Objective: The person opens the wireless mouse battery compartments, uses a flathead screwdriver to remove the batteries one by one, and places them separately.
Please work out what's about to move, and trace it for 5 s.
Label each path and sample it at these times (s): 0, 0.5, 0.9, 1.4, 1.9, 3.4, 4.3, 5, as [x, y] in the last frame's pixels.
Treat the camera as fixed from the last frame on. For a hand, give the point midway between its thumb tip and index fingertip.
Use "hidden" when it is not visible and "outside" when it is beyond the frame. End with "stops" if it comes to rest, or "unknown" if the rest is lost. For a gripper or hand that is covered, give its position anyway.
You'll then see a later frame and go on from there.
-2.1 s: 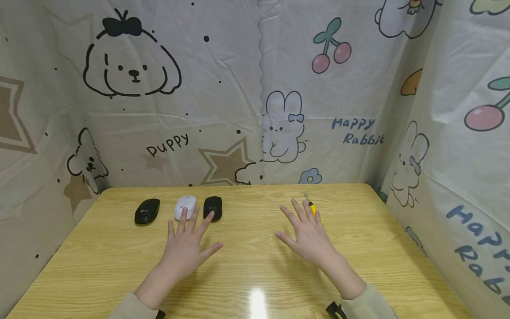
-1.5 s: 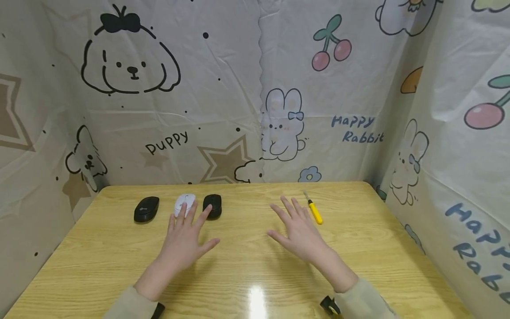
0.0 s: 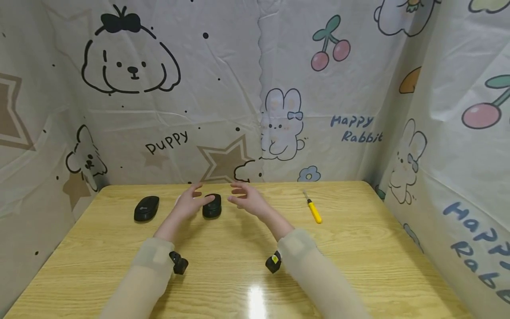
black wireless mouse: [212, 206] [212, 206] [212, 205] [216, 205] [219, 200] [229, 187] [250, 214] [253, 224]
left hand: [209, 188] [211, 197] [211, 201] [211, 205] [213, 201] [222, 189] [240, 215] [237, 216]
right hand: [230, 190] [225, 199] [223, 201] [224, 202] [227, 198] [239, 187] [259, 207] [263, 218]

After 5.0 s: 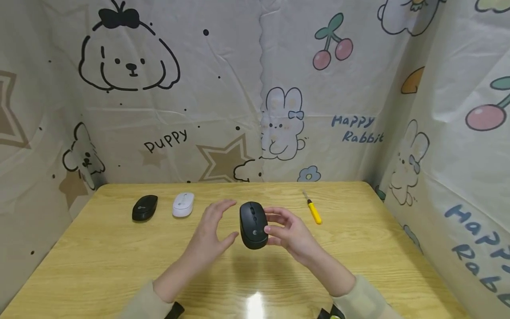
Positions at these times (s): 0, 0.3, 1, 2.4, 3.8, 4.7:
left hand: [237, 216] [236, 213] [238, 226] [239, 224] [241, 243] [239, 228]
right hand: [263, 219] [260, 223] [261, 224] [261, 220] [261, 220] [261, 229]

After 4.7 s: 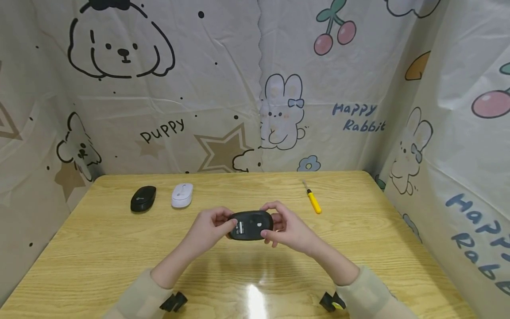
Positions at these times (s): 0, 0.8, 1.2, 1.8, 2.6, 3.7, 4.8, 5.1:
black wireless mouse: [250, 225] [252, 229] [252, 229] [252, 226] [253, 226] [250, 223] [242, 220] [240, 221]
black battery cover: hidden hidden hidden hidden hidden [271, 219] [277, 214] [279, 206]
left hand: [238, 219] [242, 220] [247, 227] [248, 226] [249, 226] [246, 224] [237, 220] [235, 220]
right hand: [260, 221] [260, 221] [262, 221] [263, 218] [258, 221] [263, 215] [274, 202] [277, 195]

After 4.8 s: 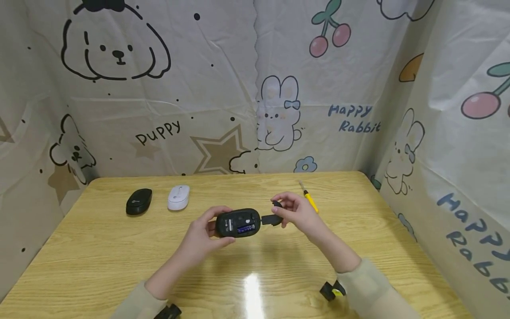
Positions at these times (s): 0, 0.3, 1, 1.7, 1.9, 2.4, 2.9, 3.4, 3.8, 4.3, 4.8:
black battery cover: [273, 216] [276, 208] stops
right hand: [271, 204] [273, 197] [273, 195] [272, 199] [271, 199] [270, 198] [278, 195] [297, 190] [306, 195] stops

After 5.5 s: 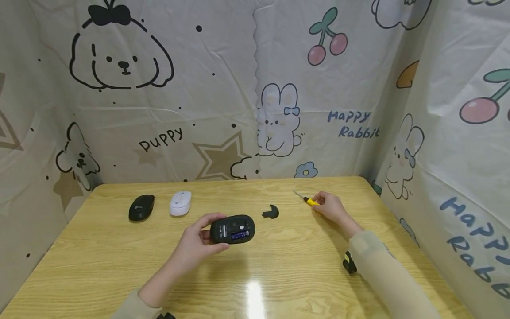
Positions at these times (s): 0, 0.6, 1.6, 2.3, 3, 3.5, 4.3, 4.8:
black wireless mouse: [233, 229] [231, 228] [227, 225] [226, 223] [225, 218] [228, 218] stops
yellow flathead screwdriver: [309, 201] [316, 197] [317, 188] [314, 185] [306, 186] [294, 196] [283, 212] [279, 210]
left hand: [228, 228] [226, 227] [224, 224] [223, 221] [223, 217] [224, 218] stops
right hand: [311, 202] [317, 196] [318, 187] [315, 183] [310, 186] [300, 198] [288, 213] [285, 212]

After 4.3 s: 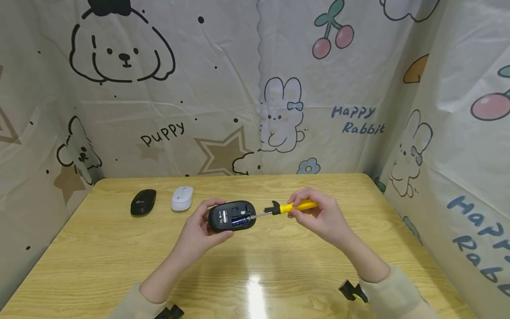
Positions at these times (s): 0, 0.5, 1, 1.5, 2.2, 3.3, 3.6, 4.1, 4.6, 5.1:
yellow flathead screwdriver: [287, 209] [284, 210] [282, 211] [281, 213] [282, 210] [281, 213] [280, 214] [278, 215] [285, 212] [287, 212]
right hand: [291, 210] [288, 209] [287, 211] [285, 213] [284, 211] [283, 213] [281, 214] [277, 217] [285, 213] [286, 211]

